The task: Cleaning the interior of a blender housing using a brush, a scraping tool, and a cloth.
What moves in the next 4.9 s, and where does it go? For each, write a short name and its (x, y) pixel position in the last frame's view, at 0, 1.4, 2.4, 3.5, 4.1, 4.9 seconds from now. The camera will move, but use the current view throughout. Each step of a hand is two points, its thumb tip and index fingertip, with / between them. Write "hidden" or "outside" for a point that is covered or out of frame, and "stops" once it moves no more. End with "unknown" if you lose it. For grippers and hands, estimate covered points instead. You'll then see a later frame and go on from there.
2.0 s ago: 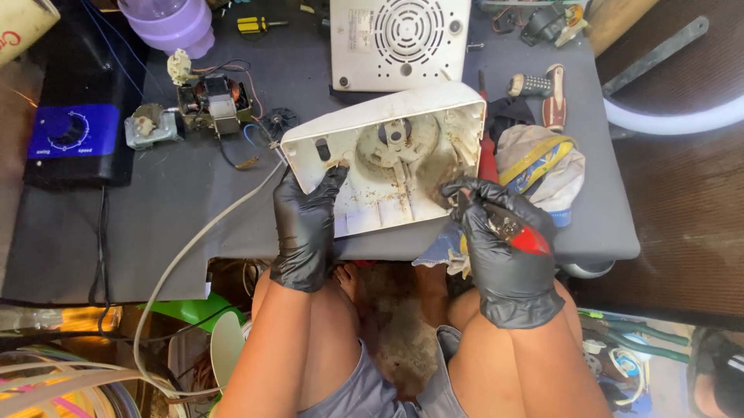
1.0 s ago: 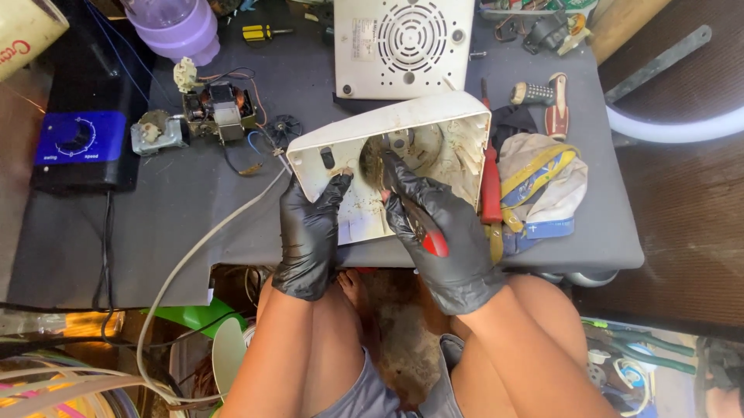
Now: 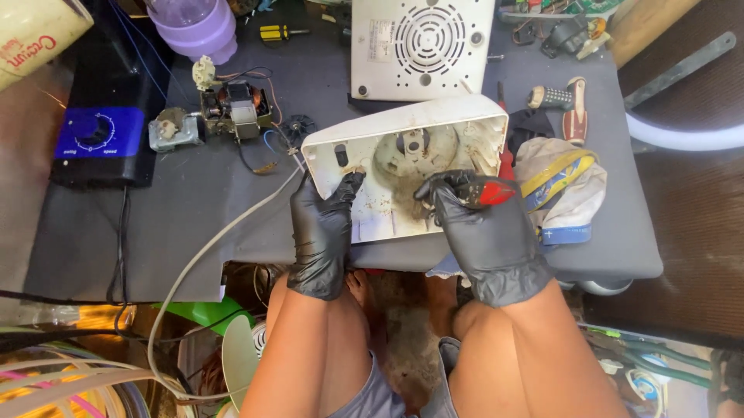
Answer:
white plastic blender housing: (409, 166) (402, 164) (405, 160) (397, 160) stops
paintbrush with red-tipped handle: (453, 194) (391, 230) (452, 196) (495, 207) (483, 205) (424, 239)
right hand: (437, 188)/(473, 146) (392, 220)/(403, 219) (433, 201)/(436, 185) (467, 179)/(451, 178) (435, 196)/(445, 185) (428, 213)/(420, 206)

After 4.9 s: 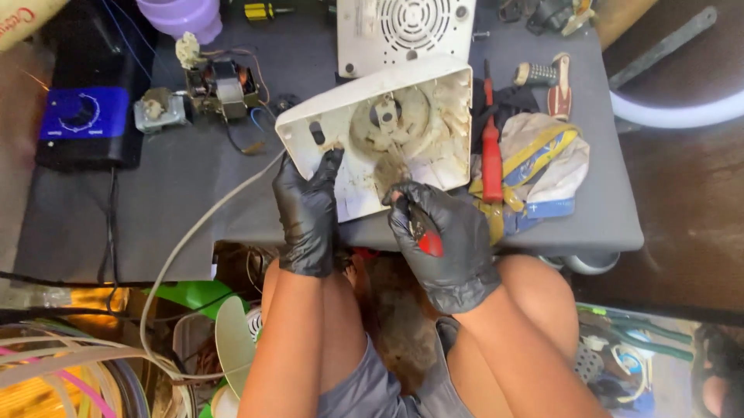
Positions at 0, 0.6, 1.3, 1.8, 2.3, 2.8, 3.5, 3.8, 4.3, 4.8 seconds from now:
paintbrush with red-tipped handle: (409, 207) (427, 196) (428, 193) (481, 183) (463, 185) (423, 176) (421, 174) (422, 176) (426, 188) (403, 158)
left hand: (349, 142)/(326, 131) (338, 149)/(324, 128) (334, 153)/(323, 130) (353, 158)/(331, 131) (348, 153)/(330, 133) (357, 147)/(333, 133) (362, 143)/(337, 132) (361, 145)/(337, 133) (364, 145)/(343, 136) (350, 154)/(334, 129)
right hand: (412, 181)/(405, 175) (412, 185)/(400, 183) (408, 174)/(393, 167) (458, 162)/(458, 134) (444, 182)/(430, 154) (424, 208)/(412, 171) (416, 192)/(405, 182) (423, 210)/(414, 188) (419, 198)/(409, 199) (388, 164)/(386, 191)

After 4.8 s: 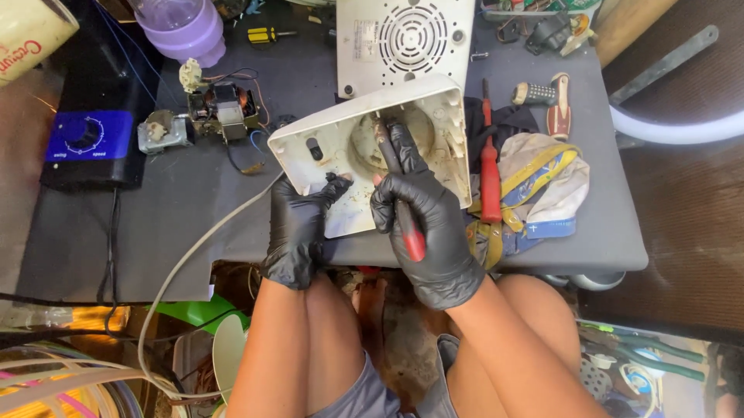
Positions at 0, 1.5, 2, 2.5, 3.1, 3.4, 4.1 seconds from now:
paintbrush with red-tipped handle: (396, 186) (421, 208) (433, 198) (425, 195) (430, 206) (444, 213) (436, 213)
left hand: (346, 178)/(330, 154) (365, 179)/(341, 175) (368, 184)/(341, 175) (369, 189)/(338, 175) (373, 188)/(338, 167) (349, 187)/(333, 164) (368, 186)/(340, 171)
right hand: (381, 192)/(379, 219) (416, 227)/(399, 235) (429, 218)/(412, 232) (421, 226)/(408, 228) (430, 238)/(410, 228) (438, 229)/(427, 248) (431, 246)/(424, 237)

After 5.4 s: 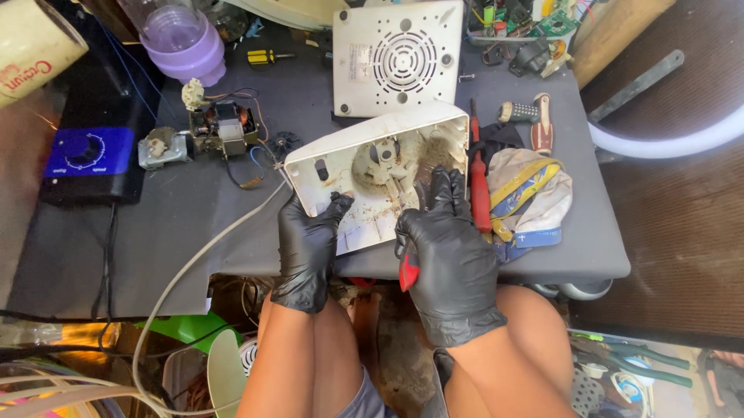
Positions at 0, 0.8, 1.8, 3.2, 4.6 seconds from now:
white plastic blender housing: (380, 174) (381, 163) (380, 163) (382, 163) (398, 185)
paintbrush with red-tipped handle: (421, 209) (422, 204) (429, 197) (461, 208) (479, 245)
left hand: (364, 186)/(345, 175) (356, 183)/(344, 183) (365, 188)/(345, 179) (361, 177)/(342, 178) (318, 209)/(329, 175)
right hand: (413, 243)/(396, 210) (403, 230)/(409, 242) (425, 233)/(413, 224) (440, 209)/(436, 216) (478, 255)/(455, 250)

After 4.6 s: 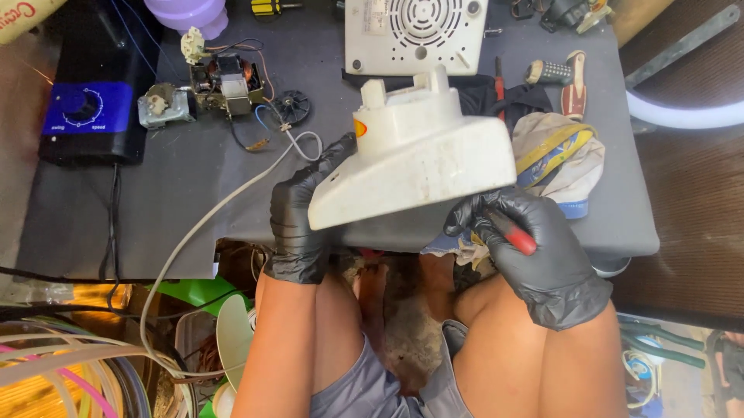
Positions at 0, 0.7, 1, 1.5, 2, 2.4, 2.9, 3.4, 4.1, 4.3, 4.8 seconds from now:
white plastic blender housing: (413, 153) (401, 168) (405, 170) (410, 178) (415, 179) (416, 179) (417, 122) (387, 123) (366, 95) (331, 91) (363, 99)
paintbrush with red-tipped handle: (498, 219) (537, 235) (594, 184) (558, 193) (557, 201) (557, 207) (560, 196) (543, 202) (519, 198) (521, 199) (489, 195)
left hand: (326, 178)/(338, 140) (323, 158)/(315, 134) (335, 171)/(333, 136) (340, 150)/(316, 135) (339, 184)/(350, 148) (329, 193)/(348, 150) (328, 171)/(330, 146) (328, 158)/(314, 135) (315, 133)/(276, 110) (291, 133)/(242, 114) (320, 134)/(284, 118)
right hand: (496, 230)/(471, 224) (523, 244)/(499, 247) (574, 174)/(593, 190) (515, 174)/(529, 157) (501, 191)/(539, 207) (497, 192)/(500, 185) (572, 169)/(522, 145) (559, 191)/(518, 167) (519, 212)/(495, 209) (519, 208)/(491, 198) (441, 202)/(446, 206)

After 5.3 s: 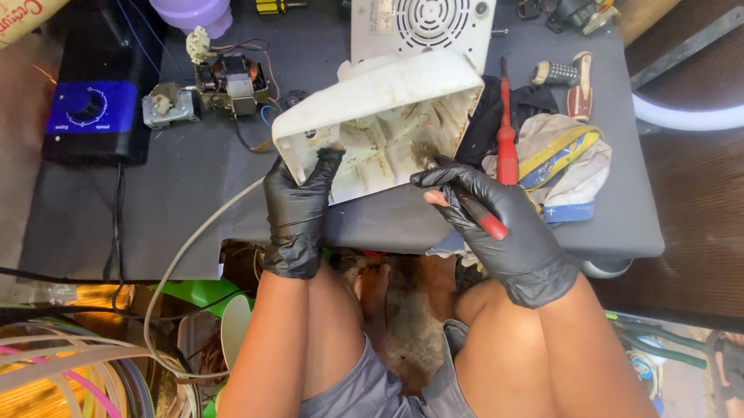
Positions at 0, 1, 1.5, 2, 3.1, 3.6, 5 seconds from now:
white plastic blender housing: (379, 122) (380, 128) (389, 139) (394, 148) (390, 145) (408, 155) (411, 159)
paintbrush with red-tipped handle: (459, 193) (438, 163) (419, 165) (433, 169) (436, 158) (455, 166) (451, 159)
left hand: (346, 145)/(322, 135) (339, 141)/(327, 124) (348, 151)/(340, 137) (364, 153)/(349, 153) (373, 155)/(345, 146) (366, 167)/(354, 147) (368, 170)/(357, 154)
right hand: (427, 195)/(423, 178) (414, 146)/(401, 136) (392, 154)/(377, 145) (406, 157)/(408, 179) (386, 158)/(393, 172) (422, 148)/(407, 147) (429, 152)/(416, 150)

